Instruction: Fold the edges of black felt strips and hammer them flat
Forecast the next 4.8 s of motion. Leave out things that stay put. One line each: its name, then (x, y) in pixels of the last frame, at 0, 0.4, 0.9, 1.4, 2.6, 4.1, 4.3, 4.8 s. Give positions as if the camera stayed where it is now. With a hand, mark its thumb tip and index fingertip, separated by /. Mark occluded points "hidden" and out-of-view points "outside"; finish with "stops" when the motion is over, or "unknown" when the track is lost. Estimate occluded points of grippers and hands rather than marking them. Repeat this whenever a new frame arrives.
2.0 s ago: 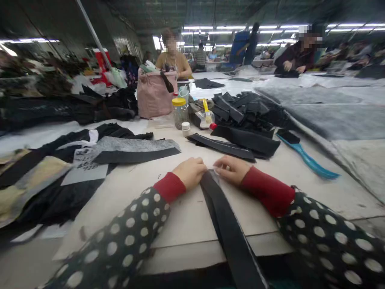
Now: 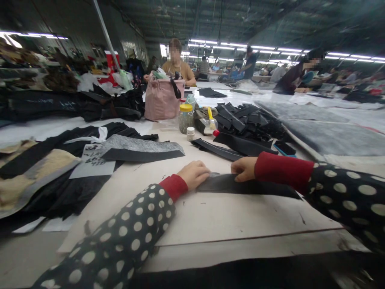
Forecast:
black felt strip with folded edges: (247, 186) (237, 174) (229, 180) (243, 171) (243, 174) (229, 180) stops
left hand: (209, 175)/(211, 175) (207, 172)/(208, 173) (204, 173)/(206, 172) (202, 174)/(204, 174) (209, 179)/(210, 181) (217, 174)/(221, 174) (220, 175)/(220, 177) (228, 186)/(228, 177)
right hand: (236, 181)/(235, 178) (222, 162)/(219, 162) (215, 174)/(211, 173) (215, 173)/(210, 174) (217, 178)/(216, 181) (239, 177)/(229, 174) (236, 177)/(230, 178) (230, 187)/(230, 180)

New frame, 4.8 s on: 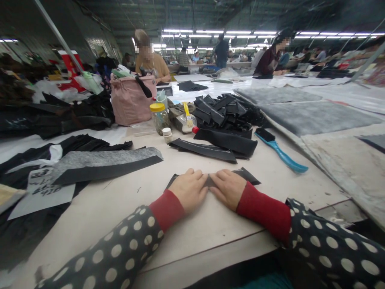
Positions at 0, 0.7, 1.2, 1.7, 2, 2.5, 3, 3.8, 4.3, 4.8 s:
black felt strip with folded edges: (212, 180) (214, 180) (213, 181) (207, 184) (208, 183) (207, 174) (203, 170) (201, 171) (204, 174) (203, 177)
left hand: (208, 188)/(208, 178) (203, 186)/(198, 181) (196, 177)/(188, 182) (203, 174)/(203, 176) (205, 173)/(203, 176) (194, 169)/(193, 171) (178, 165)/(177, 169) (177, 168)/(178, 156) (193, 170)/(197, 164) (199, 176)/(204, 175)
right hand: (211, 188)/(211, 180) (227, 179)/(229, 180) (229, 172)/(235, 176) (210, 176)/(216, 174) (208, 174)/(207, 175) (218, 165)/(219, 168) (227, 160)/(227, 163) (225, 161)/(225, 163) (222, 168)/(218, 165) (207, 174)/(209, 167)

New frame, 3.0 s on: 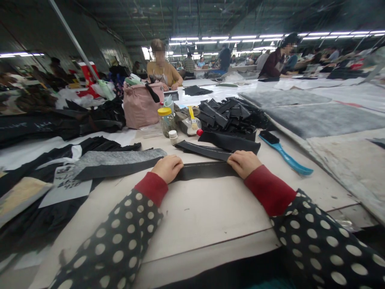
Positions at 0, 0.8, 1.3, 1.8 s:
left hand: (183, 165)/(181, 169) (181, 168)/(182, 156) (196, 170)/(200, 165) (202, 176)/(207, 176)
right hand: (229, 161)/(229, 164) (228, 162)/(227, 164) (224, 169)/(220, 166) (210, 174)/(212, 168)

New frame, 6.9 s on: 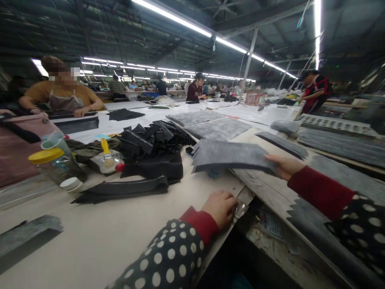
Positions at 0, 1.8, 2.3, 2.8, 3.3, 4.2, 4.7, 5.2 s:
stack of grey-and-black felt strips: hidden (224, 169) (183, 180) stops
wide grey-and-black felt strip: hidden hidden (125, 243) (102, 262) stops
narrow grey-and-black felt strip: (15, 245) (15, 245) (15, 245) (15, 245) outside outside hidden hidden

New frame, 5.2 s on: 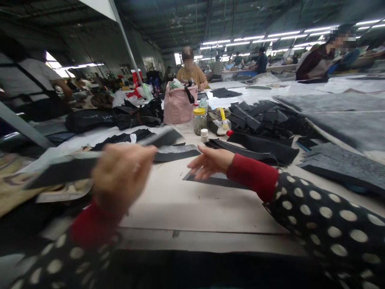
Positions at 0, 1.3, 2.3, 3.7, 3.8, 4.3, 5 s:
narrow grey-and-black felt strip: (99, 161) (231, 177) (227, 179) (222, 180) (222, 179) (221, 180) (218, 178)
left hand: (165, 181)/(178, 173) (195, 169)/(198, 162) (194, 175)/(195, 166) (195, 175)/(196, 174) (194, 175)/(196, 174) (197, 165)/(198, 169) (259, 184)/(267, 184)
right hand: (197, 148)/(190, 169) (262, 177)/(263, 181) (257, 181)/(263, 186) (264, 186)/(257, 184) (264, 187)/(257, 186) (265, 189)/(258, 187) (279, 180)/(270, 181)

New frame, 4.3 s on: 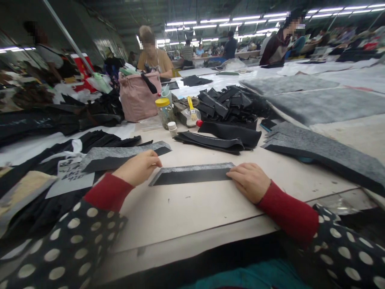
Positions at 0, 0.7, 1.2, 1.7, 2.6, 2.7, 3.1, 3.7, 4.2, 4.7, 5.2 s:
left hand: (162, 166)/(166, 169) (227, 174)/(235, 172) (227, 174)/(236, 172) (229, 173)/(233, 173) (229, 174)/(236, 168) (229, 174)/(236, 168) (230, 175)/(239, 171) (231, 172)/(233, 171) (228, 173)/(226, 161) (220, 168)/(225, 167) (221, 170)/(227, 171)
right hand: (233, 177)/(227, 176) (245, 166)/(239, 167) (237, 170)/(239, 170) (239, 173)/(232, 172) (242, 175)/(234, 171) (244, 175)/(236, 171) (245, 176)/(237, 175) (251, 178)/(242, 178) (228, 164)/(230, 167) (239, 169)/(235, 168) (240, 169)/(232, 171)

